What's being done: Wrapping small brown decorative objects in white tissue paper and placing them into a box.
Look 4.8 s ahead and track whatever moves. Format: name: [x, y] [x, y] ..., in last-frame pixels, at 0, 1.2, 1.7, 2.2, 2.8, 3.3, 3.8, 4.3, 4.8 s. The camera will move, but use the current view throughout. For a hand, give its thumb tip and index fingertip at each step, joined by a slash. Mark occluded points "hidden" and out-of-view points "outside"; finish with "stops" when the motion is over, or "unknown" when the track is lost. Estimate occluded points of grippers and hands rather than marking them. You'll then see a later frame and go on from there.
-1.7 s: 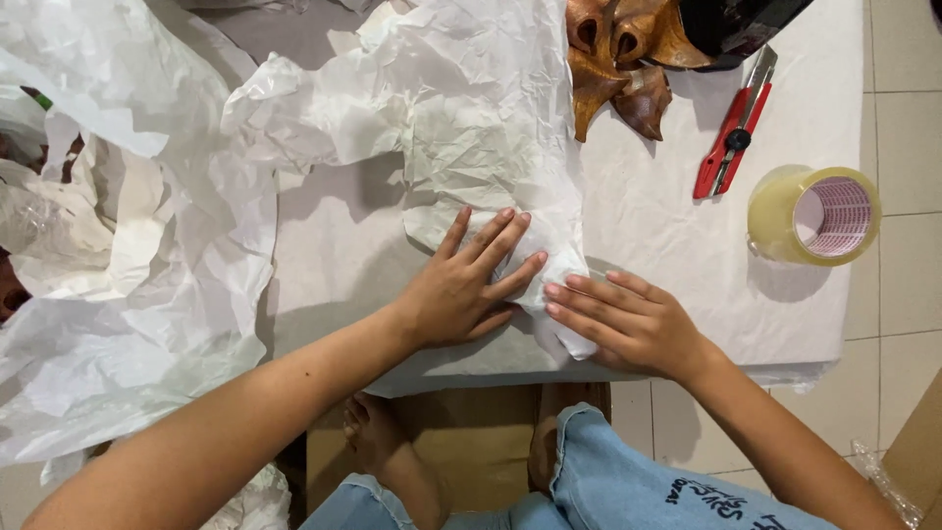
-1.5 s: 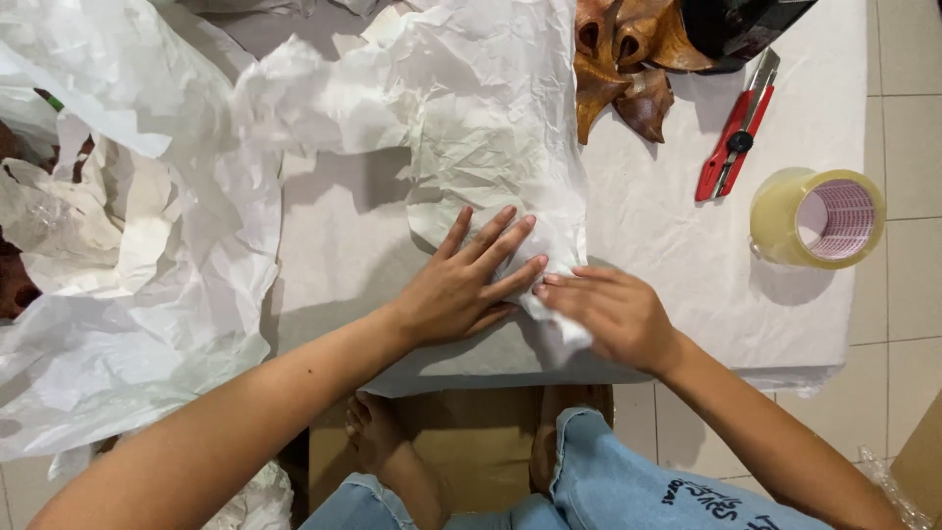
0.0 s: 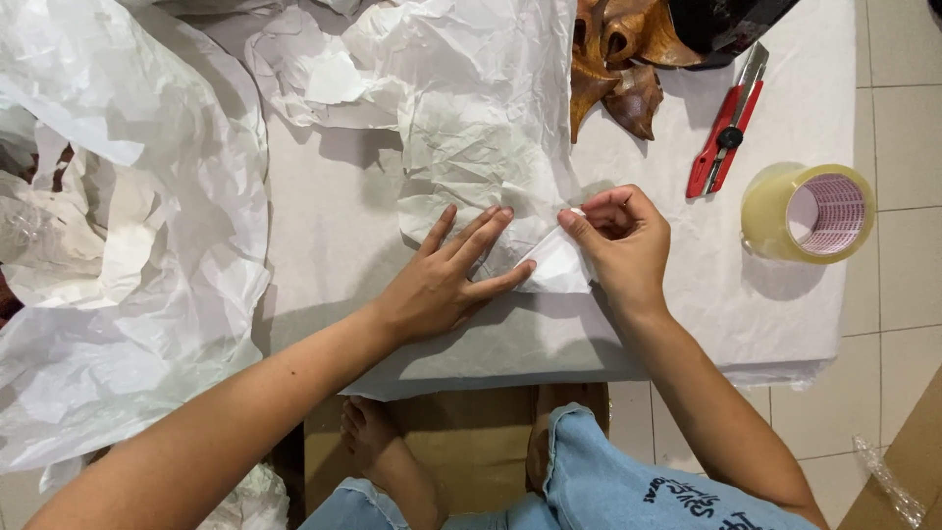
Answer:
white tissue paper wrapped around a small object: [489, 199] [481, 200] [476, 216] [482, 223] [456, 270] [451, 256] [436, 245] [478, 255] [435, 263]
left hand: [496, 289]/[533, 266] [498, 290]/[529, 271] [450, 325]/[495, 307] [450, 317]/[485, 275] [417, 274]/[435, 253] [427, 175]/[428, 140] [372, 77]/[256, 21] [478, 287]/[449, 231] [473, 302]/[449, 235]
right hand: [559, 209]/[586, 206] [525, 234]/[500, 185] [503, 266]/[480, 220] [542, 196]/[569, 163] [516, 282]/[473, 265] [518, 291]/[473, 265] [513, 297]/[473, 261] [577, 242]/[563, 252] [509, 294]/[476, 276]

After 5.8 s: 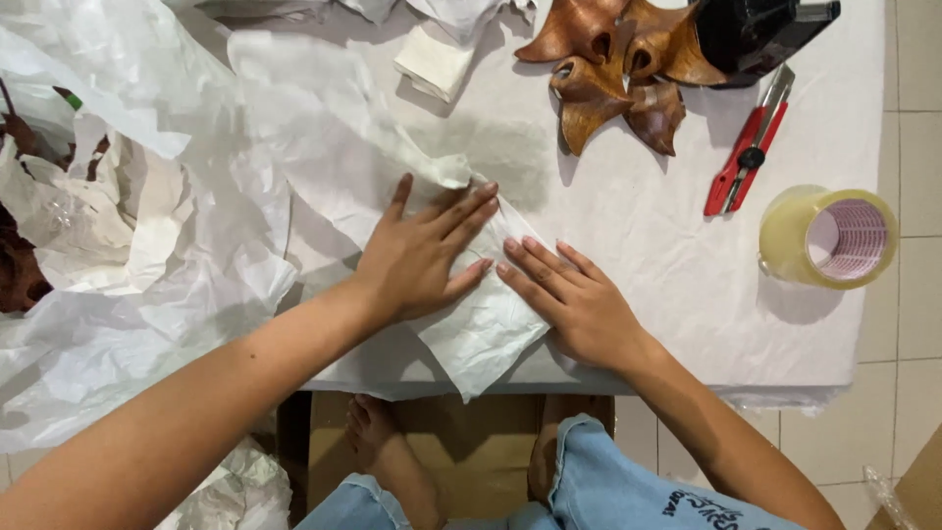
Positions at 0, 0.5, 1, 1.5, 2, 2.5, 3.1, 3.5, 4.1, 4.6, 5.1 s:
red utility knife: [748, 147] [758, 143] [677, 240] [613, 363] [584, 347] [582, 327] [577, 305] [569, 299] [564, 283] [546, 267] [556, 276]
left hand: [490, 265]/[498, 204] [487, 272]/[499, 204] [486, 285]/[507, 221] [493, 371]/[516, 264] [530, 357]/[514, 236] [536, 327]/[499, 204] [535, 328]/[500, 203] [532, 331]/[500, 205] [527, 337]/[499, 207] stops
right hand: [538, 306]/[497, 271] [719, 181]/[740, 143] [661, 267]/[700, 221] [609, 377]/[612, 325] [580, 361]/[589, 323] [586, 339]/[594, 312] [579, 318]/[586, 288] [568, 307]/[575, 278] [571, 291]/[577, 262] [550, 279]/[555, 249] [559, 288]/[562, 256]

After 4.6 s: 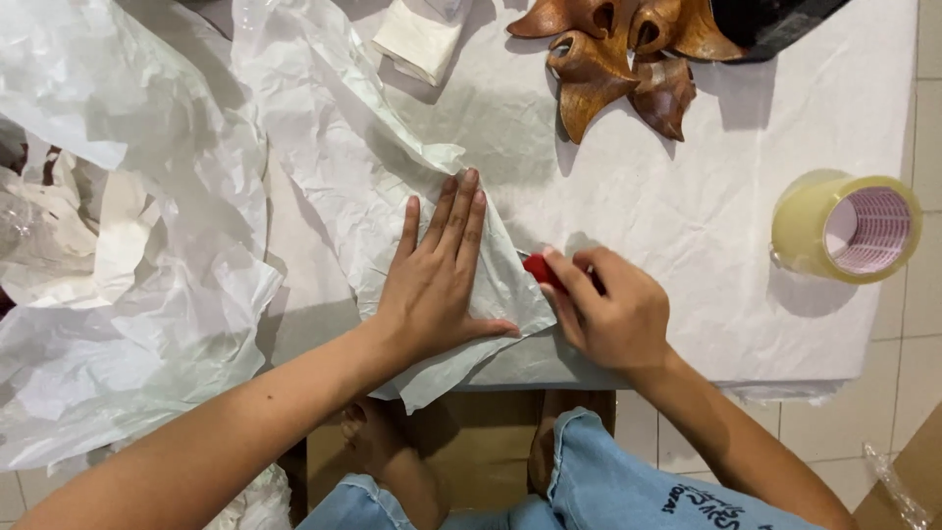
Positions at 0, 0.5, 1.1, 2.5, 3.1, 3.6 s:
red utility knife: [542, 268] [553, 278] [584, 303] [518, 224] [552, 159] [553, 181]
left hand: [520, 337]/[480, 190] [517, 337]/[486, 196] [497, 312]/[492, 204] [511, 331]/[483, 199] [510, 331]/[481, 201] [500, 301]/[502, 219]
right hand: [547, 276]/[551, 245] [556, 285]/[559, 252] [592, 310]/[590, 279] [522, 233]/[528, 206] [543, 172]/[565, 140] [550, 198]/[566, 159]

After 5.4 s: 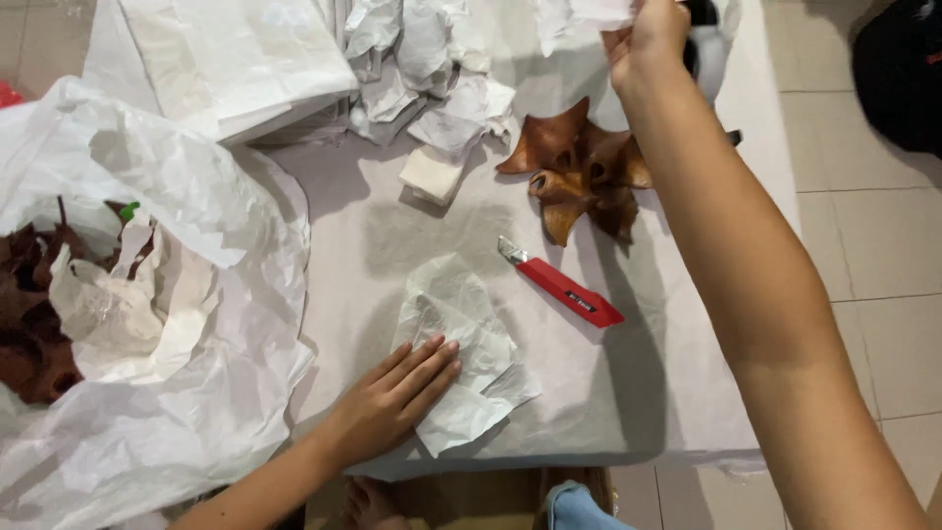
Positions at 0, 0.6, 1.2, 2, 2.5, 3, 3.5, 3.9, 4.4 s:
white tissue paper wrapped around a small object: [464, 350] [448, 343] [450, 333] [448, 332] [440, 324] [438, 320] [428, 323] [428, 327] [432, 332]
left hand: [424, 391]/[458, 364] [426, 404]/[463, 375] [453, 425]/[444, 402] [437, 400]/[446, 378] [444, 392]/[460, 350] [447, 390]/[459, 352] [439, 393]/[435, 358] [438, 393]/[428, 372] [433, 385]/[432, 367]

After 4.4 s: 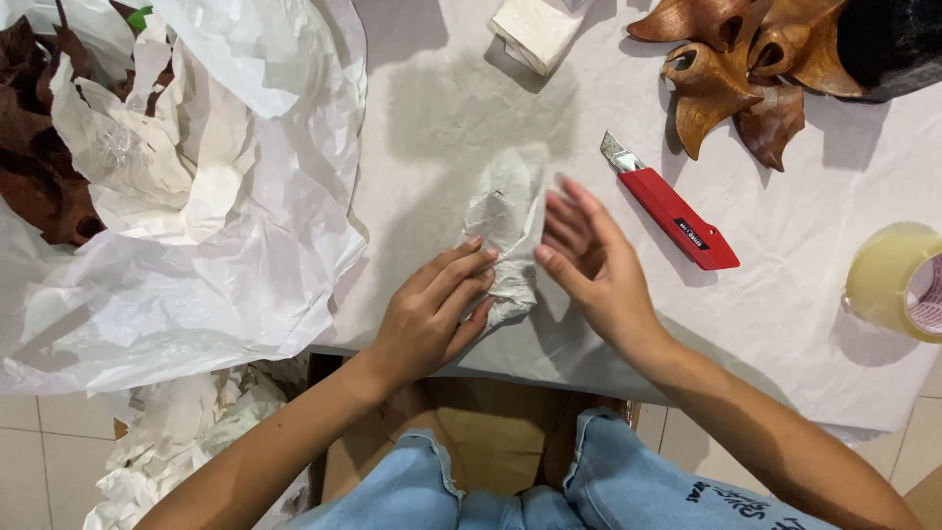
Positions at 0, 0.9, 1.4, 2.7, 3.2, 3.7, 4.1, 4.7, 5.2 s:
white tissue paper wrapped around a small object: [502, 238] [511, 246] [497, 252] [508, 259] [498, 245] [491, 251] [490, 246] [499, 240] [497, 236]
left hand: [494, 298]/[496, 278] [495, 297]/[502, 277] [492, 294]/[498, 275] [492, 289]/[500, 268] [496, 292]/[497, 273] [497, 300]/[501, 280] [488, 287]/[493, 283] [505, 285]/[509, 273] [516, 281]/[513, 265]
right hand: [538, 251]/[564, 183] [551, 200]/[563, 197] [503, 269]/[495, 257] [483, 211]/[492, 195] [501, 290]/[495, 258] [521, 275]/[506, 266] [521, 291]/[504, 280] [538, 271]/[543, 254] [543, 277]/[529, 269]

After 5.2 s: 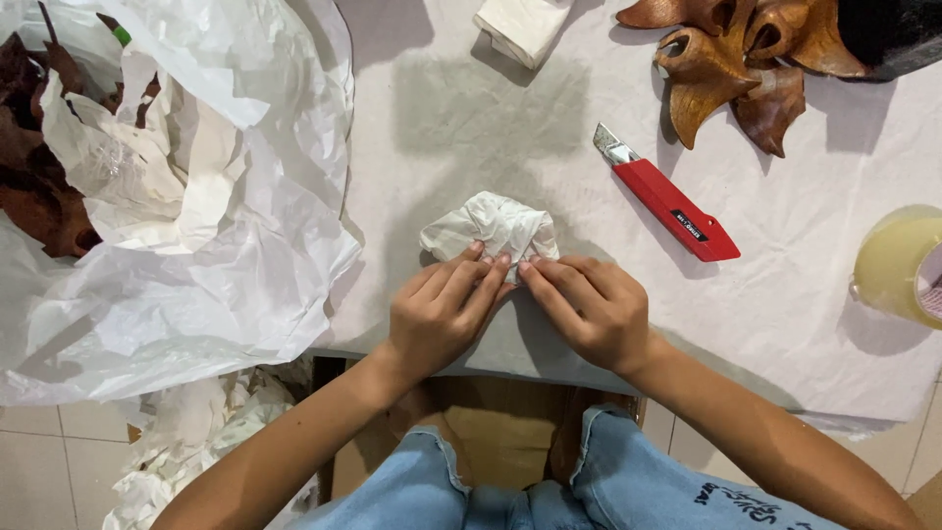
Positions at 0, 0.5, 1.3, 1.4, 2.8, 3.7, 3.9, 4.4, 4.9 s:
left hand: [510, 280]/[507, 264] [510, 278]/[509, 265] [502, 273]/[509, 285] [498, 273]/[508, 286] [511, 277]/[525, 256] stops
right hand: [537, 276]/[523, 268] [529, 283]/[519, 261] outside [834, 145]/[867, 140] [547, 241]/[566, 238] outside outside outside outside

